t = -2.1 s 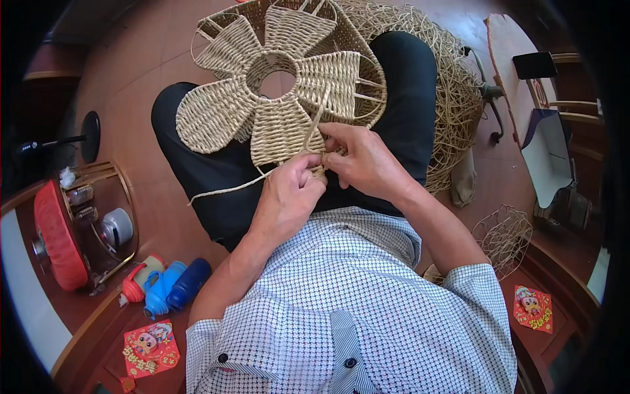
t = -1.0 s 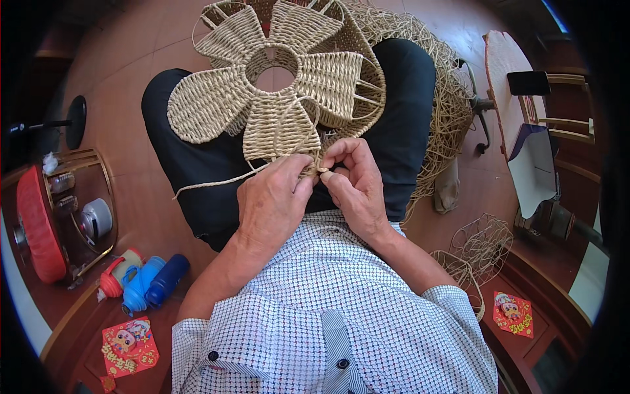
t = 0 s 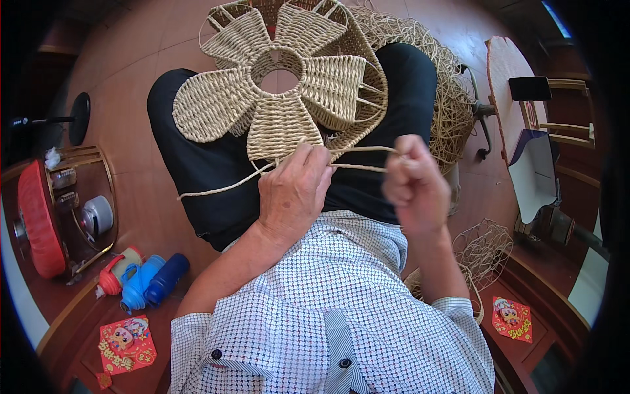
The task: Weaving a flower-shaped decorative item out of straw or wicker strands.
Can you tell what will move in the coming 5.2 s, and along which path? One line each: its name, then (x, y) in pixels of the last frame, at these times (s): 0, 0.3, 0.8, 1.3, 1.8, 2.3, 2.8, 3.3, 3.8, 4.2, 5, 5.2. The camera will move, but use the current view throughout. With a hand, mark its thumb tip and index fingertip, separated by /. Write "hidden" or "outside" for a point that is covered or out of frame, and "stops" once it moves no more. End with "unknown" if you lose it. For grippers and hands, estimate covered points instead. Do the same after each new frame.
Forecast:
straw weaving strand: (379, 150) (421, 155) (367, 128) (367, 123) (367, 136) (358, 172) (349, 159) (429, 127) (320, 64) (314, 85) (325, 121) (323, 117)
left hand: (328, 169)/(324, 162) (326, 168)/(322, 164) (307, 157)/(298, 160) (309, 165)/(310, 159) (314, 176)/(308, 162) (312, 157)/(310, 148) (299, 153)/(300, 141) (332, 169)/(330, 161) (293, 157)/(284, 159) (290, 160)/(281, 161) (276, 163)/(273, 144) (288, 164)/(297, 148)
right hand: (406, 161)/(404, 153) (517, 150)/(518, 139) (351, 164)/(348, 149) (334, 154)/(326, 146) (327, 155)/(313, 131) (323, 161)/(321, 128) (327, 156)/(336, 141) (470, 147)/(464, 137) (337, 174)/(333, 162) (317, 178)/(310, 160) (306, 176)/(308, 164) (307, 177)/(309, 164)

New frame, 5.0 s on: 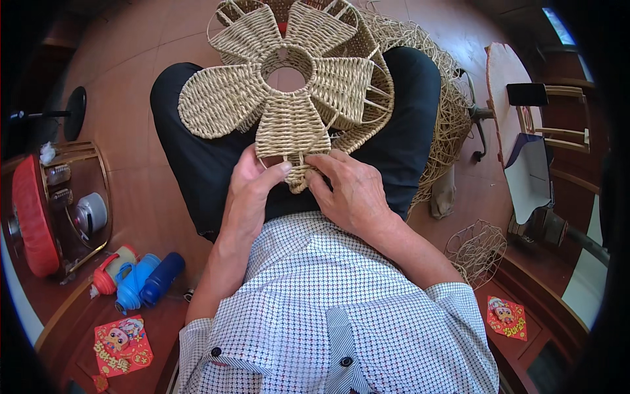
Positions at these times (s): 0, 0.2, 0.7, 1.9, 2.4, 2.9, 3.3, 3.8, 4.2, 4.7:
straw weaving strand: (333, 120) (331, 116) (348, 131) (288, 168) (279, 169) (276, 169) (276, 168) (272, 169) (269, 174) (146, 190)
left hand: (283, 160)/(279, 141) (294, 162)/(303, 146) (288, 163)/(292, 139) (281, 160)/(264, 145) (269, 161)/(263, 144) (264, 160)/(264, 141) (269, 163)/(268, 136) (260, 163)/(275, 135) (252, 165)/(262, 142) (100, 217)/(99, 186)
right hand: (313, 174)/(314, 162) (314, 175)/(315, 162) (315, 177)/(323, 165) (301, 181)/(299, 168) (297, 185)/(293, 169) (293, 184)/(286, 166) (288, 184)/(286, 169) (287, 184)/(278, 165) (283, 186)/(288, 172) (264, 182)/(266, 172)

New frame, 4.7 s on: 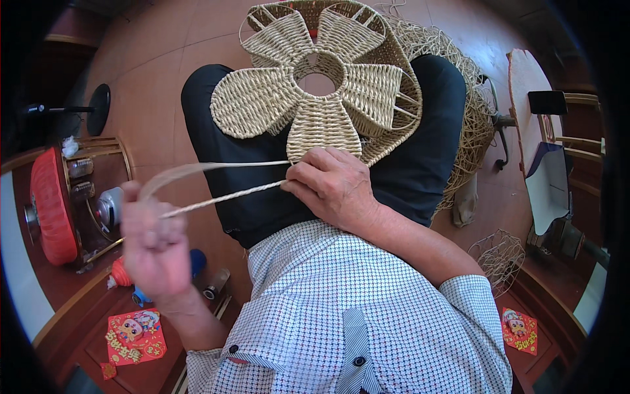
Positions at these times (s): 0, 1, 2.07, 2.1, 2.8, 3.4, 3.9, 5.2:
straw weaving strand: (177, 187) (255, 157) (253, 163) (254, 169) (253, 176) (225, 154) (184, 95) (258, 137)
left hand: (128, 211)/(129, 180) (285, 172)/(284, 150) (296, 161)/(308, 149) (296, 161)/(309, 147) (287, 165)/(291, 148) (197, 157)/(211, 138) (155, 158)/(151, 137) (310, 183)/(312, 167)
right hand: (294, 184)/(297, 175) (308, 180)/(313, 174) (309, 181)/(311, 175) (309, 181)/(311, 174) (306, 179)/(312, 172) (298, 181)/(297, 170) (302, 161)/(312, 158) (331, 173)/(335, 163)

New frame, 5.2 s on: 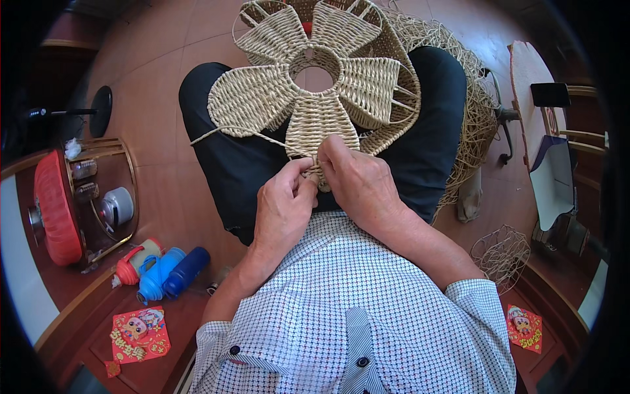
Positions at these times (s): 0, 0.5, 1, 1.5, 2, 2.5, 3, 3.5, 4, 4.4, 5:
straw weaving strand: (256, 134) (254, 162) (255, 165) (256, 162) (257, 171) (230, 134) (269, 135) (266, 142) (273, 133) (272, 134) (407, 157)
left hand: (309, 178)/(312, 163) (326, 190)/(329, 169) (328, 188)/(330, 170) (326, 190)/(325, 169) (321, 167)/(325, 168) (171, 148)/(208, 167) (278, 165)/(278, 163) (256, 154)/(258, 152) (286, 162)/(285, 161) (293, 166)/(290, 166) (369, 155)/(365, 139)
right hand: (331, 168)/(334, 158) (330, 161)/(333, 149) (330, 163)/(335, 156) (331, 162)/(337, 159) (343, 170)/(348, 162) (373, 150)/(373, 130) (367, 149)/(358, 124) (367, 148)/(354, 125) (367, 149)/(343, 123) (360, 152)/(341, 119) (429, 151)/(419, 109)

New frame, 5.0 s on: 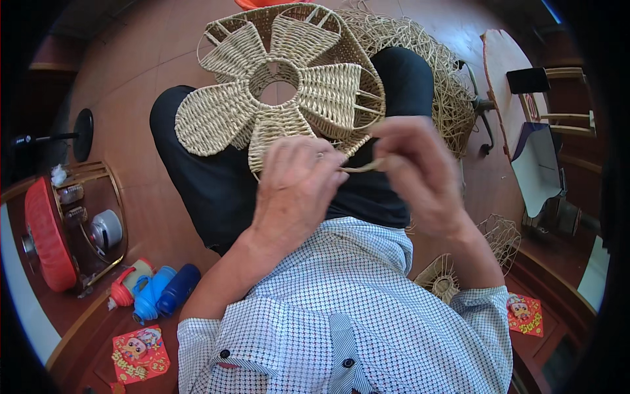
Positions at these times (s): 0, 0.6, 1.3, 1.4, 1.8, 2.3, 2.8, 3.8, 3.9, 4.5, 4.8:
straw weaving strand: (372, 165) (302, 110) (364, 114) (368, 114) (376, 107) (265, 87) (298, 93) (315, 96) (298, 95) (445, 144) (400, 70)
left hand: (335, 165)/(330, 151) (273, 103)/(284, 103) (286, 183)/(291, 173) (292, 182)/(296, 172) (323, 177)/(323, 164) (298, 166)/(291, 166) (299, 174)/(297, 168) (299, 155)/(296, 146) (286, 152)/(286, 141) (341, 168)/(341, 154) (298, 160)/(296, 163)
right hand: (395, 156)/(380, 115) (364, 146)/(347, 158) (369, 129)/(349, 129) (371, 127)/(350, 127) (376, 134)/(353, 131) (335, 162)/(340, 132) (322, 163)/(324, 124) (334, 143)/(323, 119) (339, 150)/(329, 130) (481, 115)/(461, 98) (480, 85)/(480, 56)

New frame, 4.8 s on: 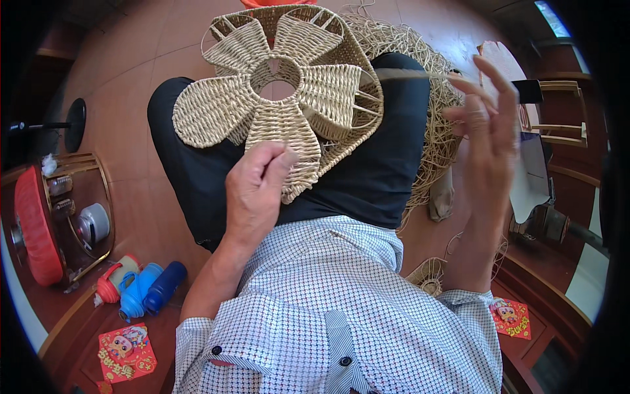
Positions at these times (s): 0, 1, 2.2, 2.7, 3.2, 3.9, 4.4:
straw weaving strand: (399, 74) (353, 106) (361, 165) (330, 191) (325, 198) (300, 169) (363, 169)
left hand: (294, 156)/(292, 159) (300, 166)/(297, 175) (311, 187)/(319, 201) (238, 172)/(240, 167) (279, 179)/(283, 148) (279, 179)/(276, 143) (250, 171)/(257, 153)
right hand: (475, 91)/(476, 64) (387, 102)/(376, 91) (365, 101)/(349, 102) (329, 155)/(342, 155) (319, 160)/(332, 163) (297, 179)/(295, 166) (274, 173)/(272, 164)

